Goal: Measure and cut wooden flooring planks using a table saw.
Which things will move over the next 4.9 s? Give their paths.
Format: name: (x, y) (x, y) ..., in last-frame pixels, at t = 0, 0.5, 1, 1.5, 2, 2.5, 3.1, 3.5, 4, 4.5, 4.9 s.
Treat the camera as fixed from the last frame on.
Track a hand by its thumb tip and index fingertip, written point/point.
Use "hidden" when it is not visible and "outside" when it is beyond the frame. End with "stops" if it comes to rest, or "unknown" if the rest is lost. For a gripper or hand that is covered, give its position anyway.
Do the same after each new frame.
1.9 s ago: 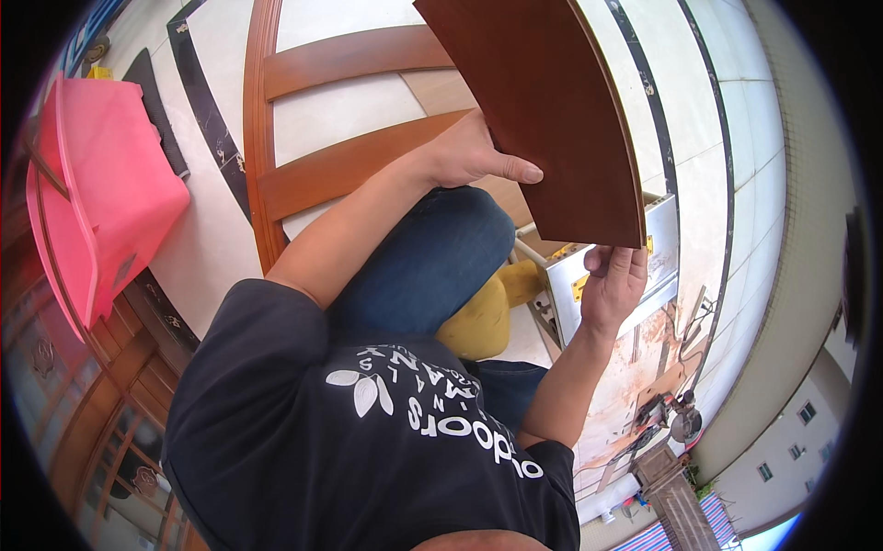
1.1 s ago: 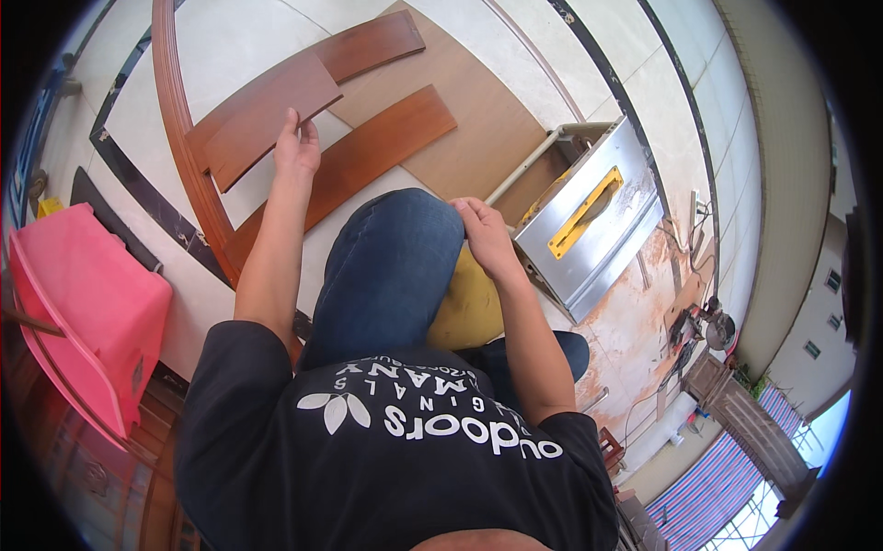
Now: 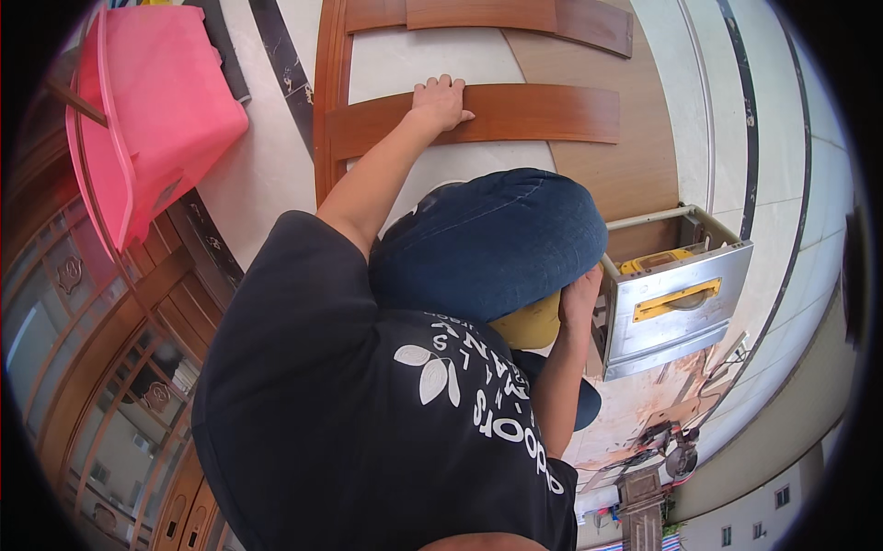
long reddish-brown flooring plank: (476, 113) (450, 120) (573, 162) (735, 60) (762, 256) (757, 249) (759, 237) (757, 233) (755, 236) stops
left hand: (470, 115)/(455, 86) (480, 119)/(463, 84) (483, 124)/(464, 113) outside (681, 32)/(686, 42) (700, 72)/(702, 78) (708, 75)/(708, 78) (708, 82)/(707, 84) stops
right hand: (574, 247)/(565, 240) (569, 251)/(564, 242) (566, 251)/(560, 238) (643, 252)/(684, 241) (699, 212)/(723, 210) (711, 216)/(734, 221) (727, 227)/(742, 233) (725, 227)/(743, 231) (725, 227)/(743, 231) (723, 233)/(744, 238) (721, 236)/(744, 240)

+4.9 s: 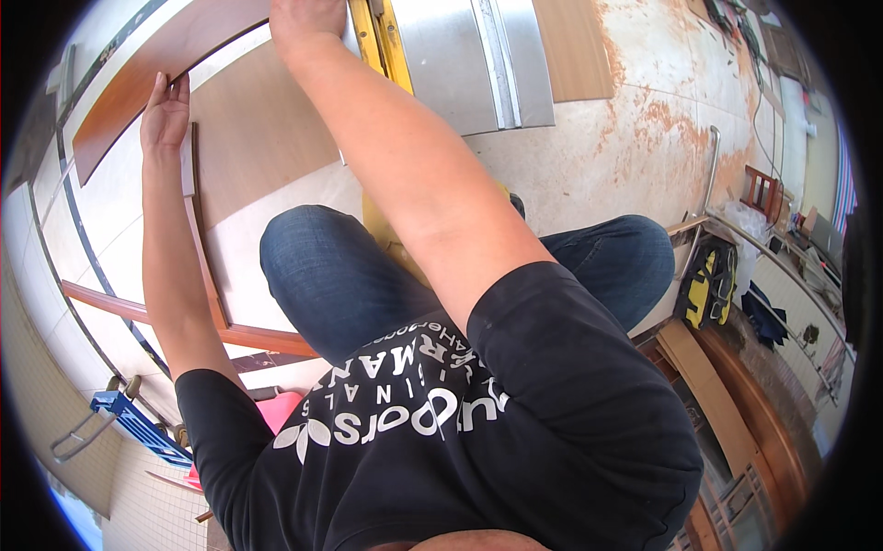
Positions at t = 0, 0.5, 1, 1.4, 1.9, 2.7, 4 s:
long reddish-brown flooring plank: (182, 39) (179, 42) (177, 45) (179, 46) (179, 47) (179, 51) (180, 61)
left hand: (160, 76)/(164, 71) (161, 77)/(166, 73) (160, 79)/(165, 74) (160, 80)/(166, 75) (160, 82)/(167, 76) (161, 87)/(166, 82) (159, 96)/(165, 90)

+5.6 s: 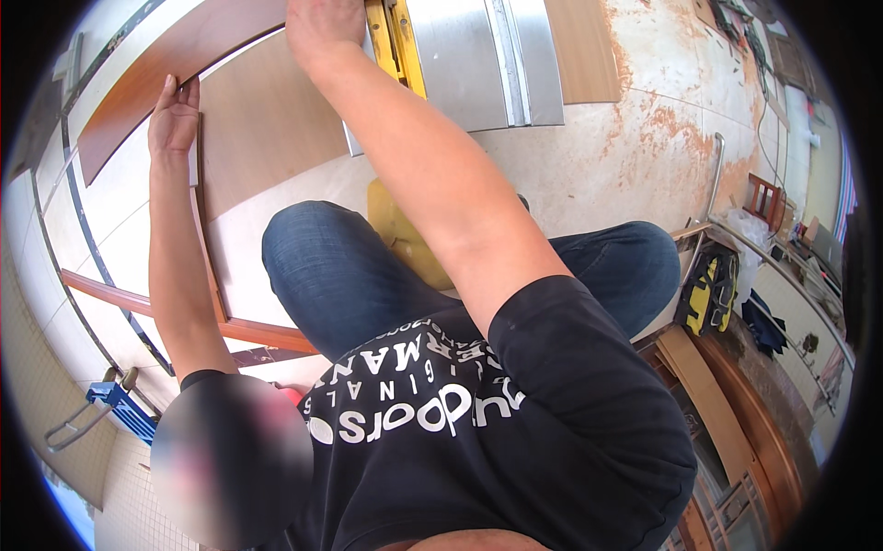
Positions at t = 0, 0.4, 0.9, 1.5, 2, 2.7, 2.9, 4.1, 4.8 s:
long reddish-brown flooring plank: (190, 43) (191, 44) (191, 47) (192, 49) (194, 51) (193, 55) (193, 57) (196, 64) (196, 70)
left hand: (168, 79)/(173, 75) (168, 81)/(173, 76) (167, 84)/(172, 80) (168, 87)/(174, 82) (168, 91)/(175, 85) (168, 95)/(174, 89) (169, 95)/(175, 90) (170, 104)/(176, 97) unknown
right hand: outside (317, 3)/outside (314, 5)/outside stops

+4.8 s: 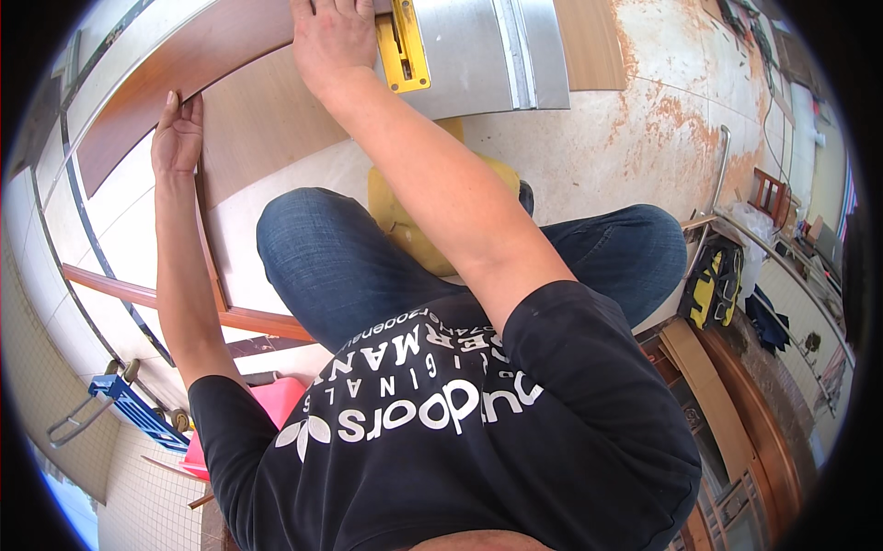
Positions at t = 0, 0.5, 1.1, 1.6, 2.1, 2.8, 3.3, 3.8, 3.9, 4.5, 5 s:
long reddish-brown flooring plank: (193, 56) (195, 57) (196, 63) (198, 65) (199, 67) (199, 72) (199, 74) (201, 76) stops

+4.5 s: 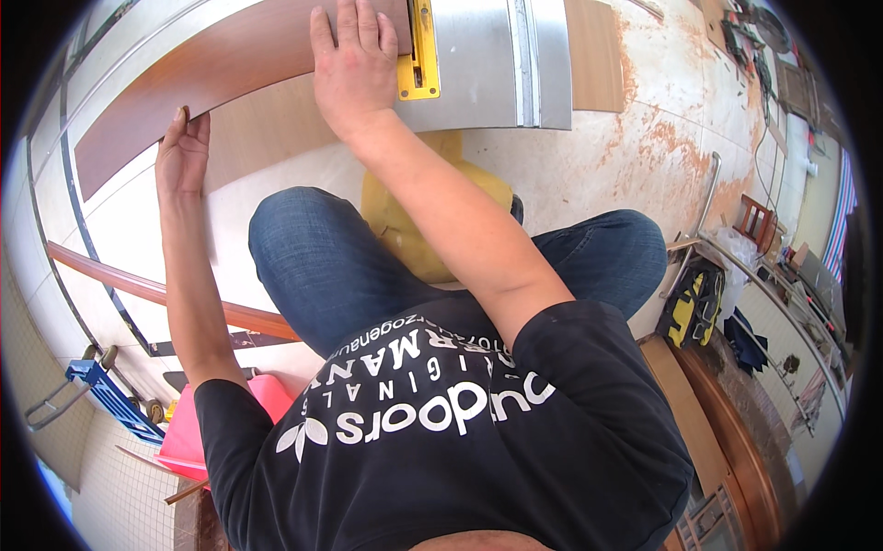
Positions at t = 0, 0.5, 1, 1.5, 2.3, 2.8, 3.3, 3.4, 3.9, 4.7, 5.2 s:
long reddish-brown flooring plank: (210, 69) (209, 68) (209, 66) (209, 60) (209, 62) (211, 64) (210, 65) (209, 66) (209, 64) (211, 60) (174, 93)
left hand: (177, 114)/(179, 105) (175, 113)/(179, 104) (173, 112)/(176, 103) (177, 105)/(181, 96) (176, 108)/(179, 101) (178, 113)/(179, 105) (178, 115)/(179, 106) (178, 115)/(178, 105) (178, 113)/(177, 104) (177, 109)/(179, 100) (150, 148)/(142, 132)
right hand: (323, 46)/(325, 11) (333, 36)/outside (333, 35)/outside (322, 29)/outside (325, 42)/(327, 4) (322, 45)/(322, 7) stops

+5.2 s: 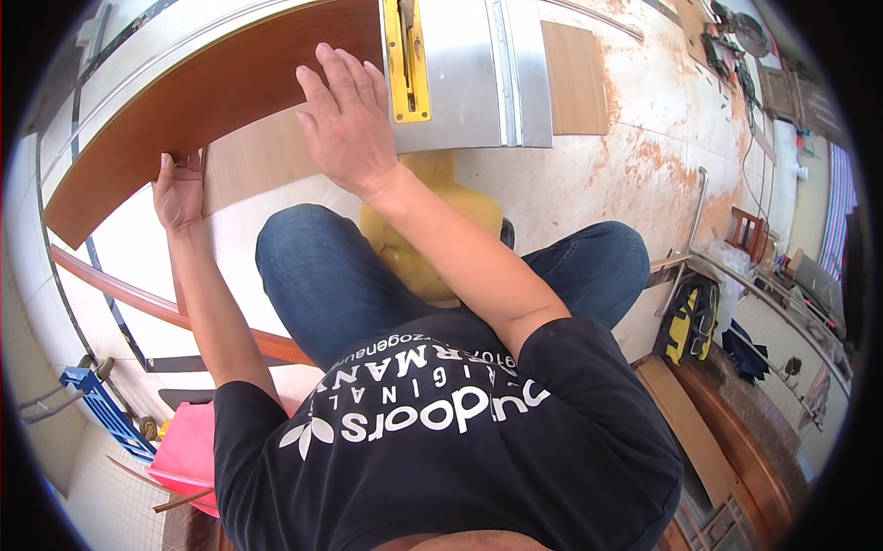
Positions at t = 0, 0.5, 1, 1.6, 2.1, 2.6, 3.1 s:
short reddish-brown flooring plank: hidden hidden (182, 220) (182, 220) (182, 220) (187, 223) (209, 226)
long reddish-brown flooring plank: (190, 105) (174, 159) (119, 280) (117, 336) hidden (581, 7) (594, 90)
long reddish-brown flooring plank: hidden hidden (182, 151) (182, 151) (182, 151) (191, 157) (204, 178)
left hand: (164, 154)/(158, 138) (101, 223)/(97, 197) (73, 354)/(58, 321) (107, 421)/(86, 395) (124, 151)/(158, 35) (191, 227)/(170, 227) (218, 239)/(203, 239)
right hand: (311, 107)/(312, 63) (342, 62)/(338, 78) outside outside unknown

